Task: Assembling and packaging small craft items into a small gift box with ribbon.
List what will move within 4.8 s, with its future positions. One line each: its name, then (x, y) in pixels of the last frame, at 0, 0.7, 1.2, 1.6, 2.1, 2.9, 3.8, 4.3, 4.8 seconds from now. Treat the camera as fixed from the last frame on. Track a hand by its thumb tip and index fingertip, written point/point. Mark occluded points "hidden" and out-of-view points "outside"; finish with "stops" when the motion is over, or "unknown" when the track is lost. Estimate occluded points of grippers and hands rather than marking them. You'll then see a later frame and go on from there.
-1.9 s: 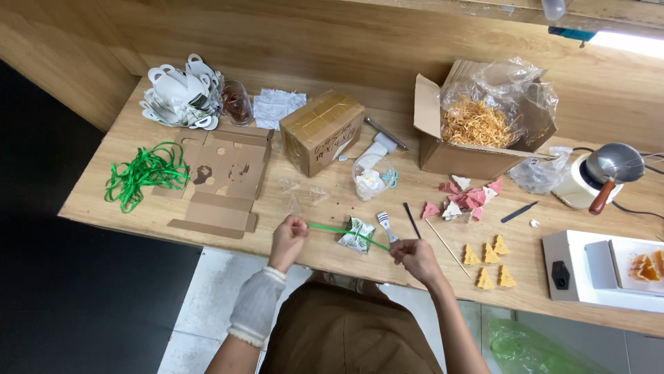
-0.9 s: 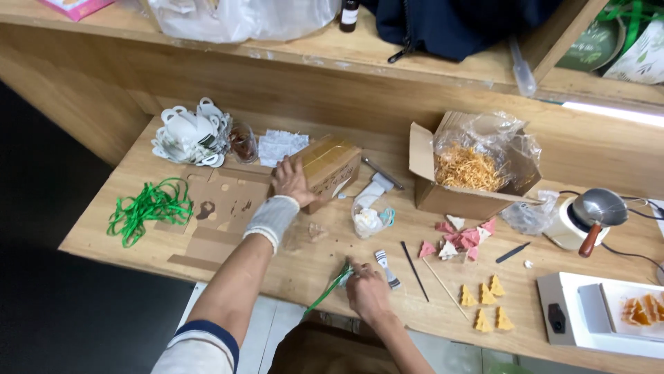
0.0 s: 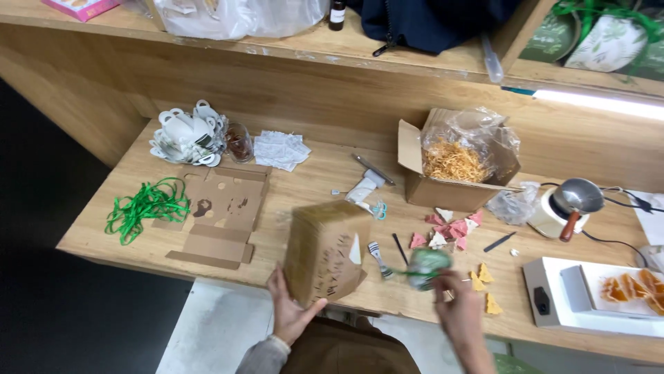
small leaf-patterned gift box: (427, 267) (332, 238) (332, 222) (343, 217) (345, 201) (325, 214) (366, 221) stops
green ribbon: (415, 273) (331, 262) (331, 250) (337, 249) (339, 240) (330, 241) (371, 220) (372, 211) (361, 206)
taped brown cardboard box: (327, 252) (326, 257) (326, 257) (326, 257) (326, 257) (326, 257) (359, 243) stops
clear plastic cup with white pieces: (368, 197) (368, 197) (395, 172) (403, 172) (336, 161) (324, 184) stops
left hand: (322, 301)/(275, 266) (286, 277)/(283, 237) (395, 199)/(391, 171) (398, 203)/(397, 180) (339, 191)/(325, 160) (308, 210)/(311, 196) (348, 265)/(319, 216) (346, 230)/(321, 194) (328, 207)/(333, 205)
right hand: (433, 283)/(432, 278) (350, 254)/(347, 253) (340, 257)/(339, 253) (343, 258)/(346, 256) (349, 246)/(347, 244) (346, 248)/(349, 246) (393, 239)/(391, 245) (395, 235)/(394, 239) (386, 224)/(380, 225)

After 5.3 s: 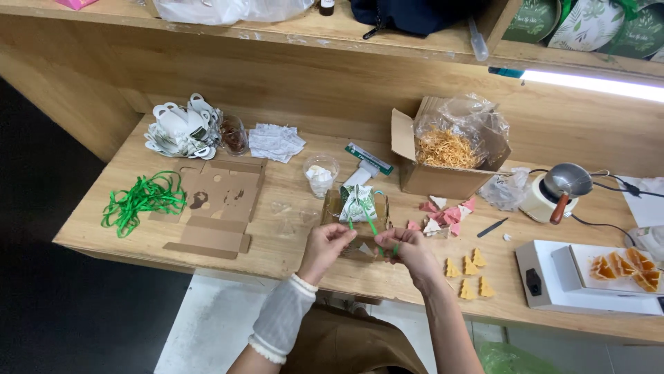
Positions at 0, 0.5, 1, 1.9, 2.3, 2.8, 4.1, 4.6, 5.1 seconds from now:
green ribbon: (362, 209) (358, 223) (359, 217) (355, 204) (355, 200) (356, 205) (359, 218) (354, 218) (355, 227)
left hand: (352, 233)/(351, 236) (348, 228)/(350, 231) (352, 231)/(356, 225) (326, 240)/(322, 240) (350, 212)/(344, 195) (346, 216)/(343, 217) (350, 217)/(353, 212) (360, 223)/(363, 214) (356, 218)/(355, 219)
right hand: (380, 239)/(377, 241) (361, 248)/(362, 248) (359, 229)/(358, 230) (408, 233)/(410, 226) (357, 221)/(371, 205) (366, 209)/(369, 209) (376, 223)/(377, 219) (360, 219)/(357, 211) (362, 218)/(360, 215)

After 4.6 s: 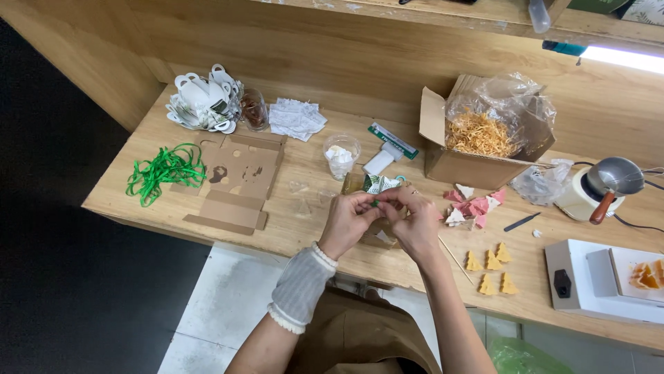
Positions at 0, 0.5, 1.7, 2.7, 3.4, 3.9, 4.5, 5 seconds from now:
left hand: (381, 209)/(385, 200) (377, 203)/(377, 204) (382, 204)/(373, 201) (378, 207)/(369, 205) (375, 211)/(369, 208) (376, 209)/(371, 208) (373, 214)/(368, 213) (364, 202)/(358, 199)
right hand: (382, 205)/(379, 196) (383, 204)/(382, 200) (390, 203)/(391, 201) (382, 212)/(383, 197) (385, 207)/(384, 201) (381, 215)/(384, 210) (389, 207)/(391, 211) (404, 202)/(406, 209)

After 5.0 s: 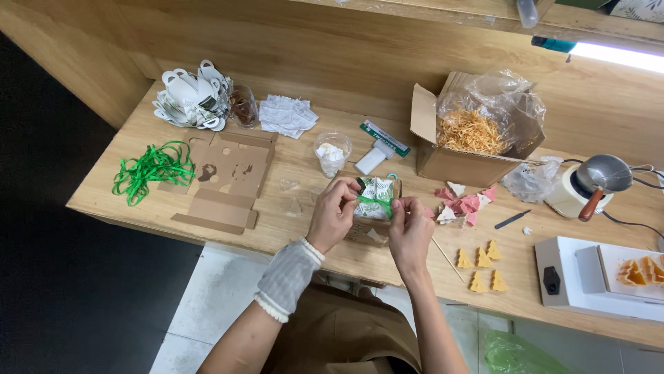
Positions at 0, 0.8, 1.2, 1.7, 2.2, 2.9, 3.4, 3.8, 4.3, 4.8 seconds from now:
left hand: (356, 200)/(350, 198) (366, 210)/(362, 203) (370, 209)/(365, 204) (359, 220)/(354, 217) (370, 202)/(368, 187) (355, 203)/(355, 186) (377, 201)/(366, 191) (372, 197)/(362, 186) (375, 197)/(368, 191) (360, 199)/(357, 199)
right hand: (396, 200)/(398, 207) (377, 204)/(382, 199) (377, 205)/(382, 201) (379, 203)/(384, 199) (389, 209)/(390, 199) (403, 201)/(410, 193) (384, 219)/(389, 220) (397, 206)/(402, 192) (397, 191)/(396, 191) (391, 195)/(393, 203)

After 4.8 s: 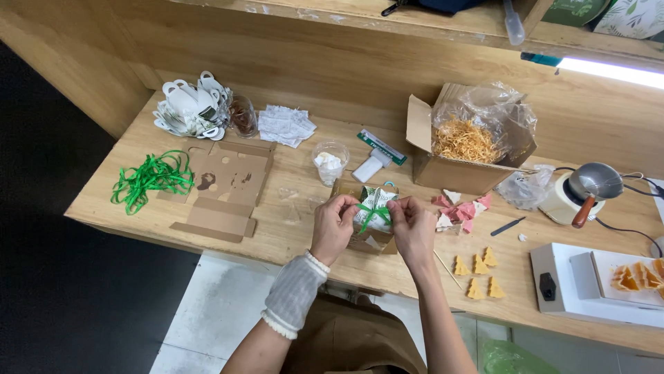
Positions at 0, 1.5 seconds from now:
small leaf-patterned gift box: (376, 209) (168, 219)
green ribbon: (375, 212) (168, 222)
left hand: (359, 207)/(356, 207) (148, 222)/(146, 218)
right hand: (389, 202)/(391, 210) (414, 225)/(414, 234)

